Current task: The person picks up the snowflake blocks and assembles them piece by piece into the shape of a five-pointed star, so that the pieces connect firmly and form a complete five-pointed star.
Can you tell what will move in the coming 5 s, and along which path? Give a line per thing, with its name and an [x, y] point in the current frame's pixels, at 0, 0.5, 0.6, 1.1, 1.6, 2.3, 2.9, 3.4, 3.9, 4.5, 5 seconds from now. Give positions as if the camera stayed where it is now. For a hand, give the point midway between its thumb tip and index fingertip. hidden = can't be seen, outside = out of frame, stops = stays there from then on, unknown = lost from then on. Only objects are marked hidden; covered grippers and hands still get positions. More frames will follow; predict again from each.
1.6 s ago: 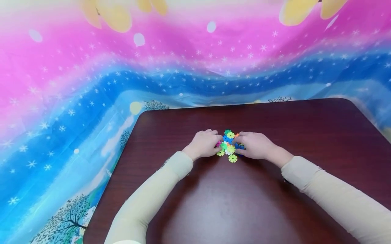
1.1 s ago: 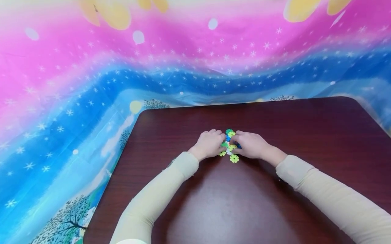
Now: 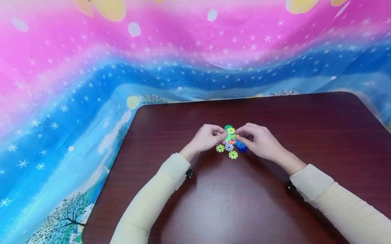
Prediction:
light green snowflake block: [229, 136] [230, 137] [230, 137] [228, 135] [225, 134] [226, 137] [229, 137] [229, 138] [203, 135] [199, 138] [199, 138]
yellow-green snowflake block: [235, 136] [234, 137] [234, 137] [232, 133] [230, 132] [230, 133] [231, 134] [218, 133] [207, 133] [204, 136] [204, 135]
blue snowflake block: [240, 144] [240, 144] [240, 144] [240, 144] [241, 144] [236, 137] [234, 137] [233, 137] [207, 138] [204, 140] hidden
left hand: [230, 135] [232, 136] [232, 136] [228, 134] [227, 133] [228, 135] [230, 136] [229, 136] [204, 134] [198, 133] [219, 148]
right hand: [238, 138] [238, 139] [238, 139] [237, 137] [243, 146] [239, 139] [237, 140] [235, 139] [245, 149] [246, 149] [242, 150]

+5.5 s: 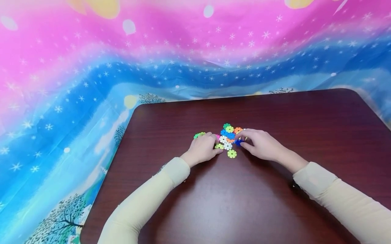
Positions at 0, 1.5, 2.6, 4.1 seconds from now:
dark blue snowflake block: [239, 142] [235, 138] [229, 135] [232, 133]
yellow-green snowflake block: [219, 146] [229, 138] [223, 137] [227, 138]
left hand: [221, 149] [231, 138] [225, 137] [228, 137]

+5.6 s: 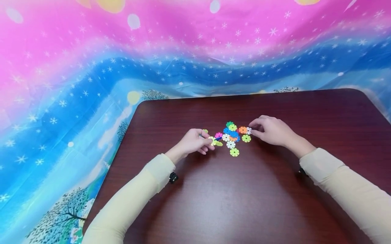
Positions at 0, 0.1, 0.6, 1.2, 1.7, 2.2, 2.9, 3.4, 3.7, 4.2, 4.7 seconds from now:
dark blue snowflake block: [218, 139] [216, 141] [209, 144] [205, 143] [202, 142] [202, 142] [202, 142] hidden hidden hidden hidden
yellow-green snowflake block: [212, 141] [210, 142] [203, 145] [200, 146] [198, 146] [198, 146] [198, 146] hidden hidden hidden hidden
yellow-green snowflake block: [218, 144] [216, 145] [207, 149] [205, 149] hidden hidden hidden hidden hidden hidden hidden
orange snowflake block: [243, 130] [243, 130] [243, 130] [244, 129] [247, 131] [248, 134] [249, 135] [244, 137] [243, 138] [240, 140] [232, 135]
yellow-green snowflake block: [235, 152] [235, 152] [235, 152] [235, 152] [235, 152] [236, 152] [235, 146] [234, 138] [235, 139] [235, 141] [226, 137]
left hand: [214, 140] [211, 142] [203, 146] [212, 139] [238, 151] [238, 154] [239, 146] [237, 137] [237, 138] [238, 140] [228, 135]
right hand: [253, 131] [252, 131] [246, 132] [246, 130] [249, 132] [250, 135] [251, 137] [248, 138] [245, 139] [243, 141] [245, 132]

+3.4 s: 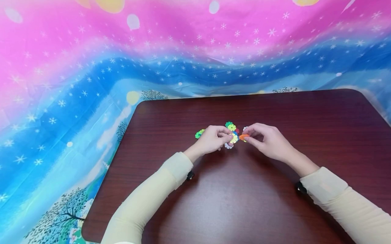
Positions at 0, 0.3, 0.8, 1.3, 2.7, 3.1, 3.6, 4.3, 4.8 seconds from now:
orange snowflake block: [243, 137] [242, 138] [239, 139] [231, 135] [231, 130] [233, 130] [235, 131] [228, 135] [217, 149]
yellow-green snowflake block: [233, 138] [234, 139] [234, 141] [225, 137] [224, 135] [228, 135] [229, 136] [223, 139] [211, 151]
white snowflake block: [246, 129] [246, 129] [246, 129] [246, 129] [240, 134] [235, 137] [234, 137] [230, 140] [217, 155]
left hand: [236, 137] [236, 138] [237, 140] [227, 135] [226, 133] [230, 134] [231, 135] [225, 138] [214, 151]
right hand: [247, 138] [244, 139] [242, 141] [244, 132] [244, 134] [239, 138] [238, 138] [243, 136] [247, 138]

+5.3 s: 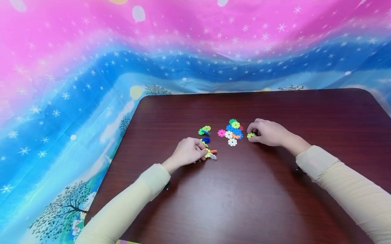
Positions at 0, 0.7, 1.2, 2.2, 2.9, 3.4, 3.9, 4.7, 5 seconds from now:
yellow-green snowflake block: [251, 136] [251, 133] [252, 134] [250, 131] [246, 134] [243, 135] [235, 135] stops
pink snowflake block: [222, 133] [222, 133] [223, 133] [229, 129] [238, 134] [236, 137] [228, 135] stops
left hand: [210, 154] [214, 140] [226, 135] [232, 129] [239, 134] [238, 136] [230, 135] stops
right hand: [251, 138] [251, 134] [251, 135] [251, 133] [247, 137] [243, 138] [243, 133] [243, 125] [245, 127]

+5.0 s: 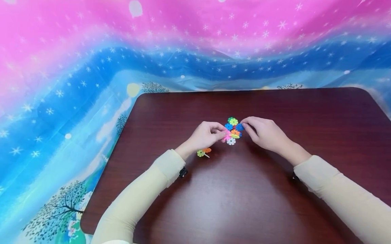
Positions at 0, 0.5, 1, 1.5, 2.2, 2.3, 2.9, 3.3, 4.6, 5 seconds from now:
yellow-green snowflake block: [235, 136] [239, 140] [240, 141] [225, 128] [205, 121] [205, 122] [204, 124] hidden hidden hidden
pink snowflake block: [228, 135] [232, 138] [233, 139] [219, 128] [200, 121] stops
blue snowflake block: [239, 127] [239, 132] [238, 131] [226, 123] [205, 117] stops
orange snowflake block: [235, 133] [235, 133] [235, 133] [235, 133] [236, 133] [236, 133] [247, 128] [253, 129] [253, 130] [248, 132]
white snowflake block: [227, 135] [227, 135] [227, 135] [227, 135] [227, 135] [227, 135] [227, 135] [228, 135] [238, 131] [238, 132]
left hand: [230, 134] [234, 136] [236, 138] [222, 126] [202, 119] [202, 120] [205, 118] [226, 132] [240, 130] [241, 131]
right hand: [244, 126] [244, 135] [243, 135] [244, 127] [238, 137] [238, 137] [247, 133] [254, 133] [253, 134] [248, 136]

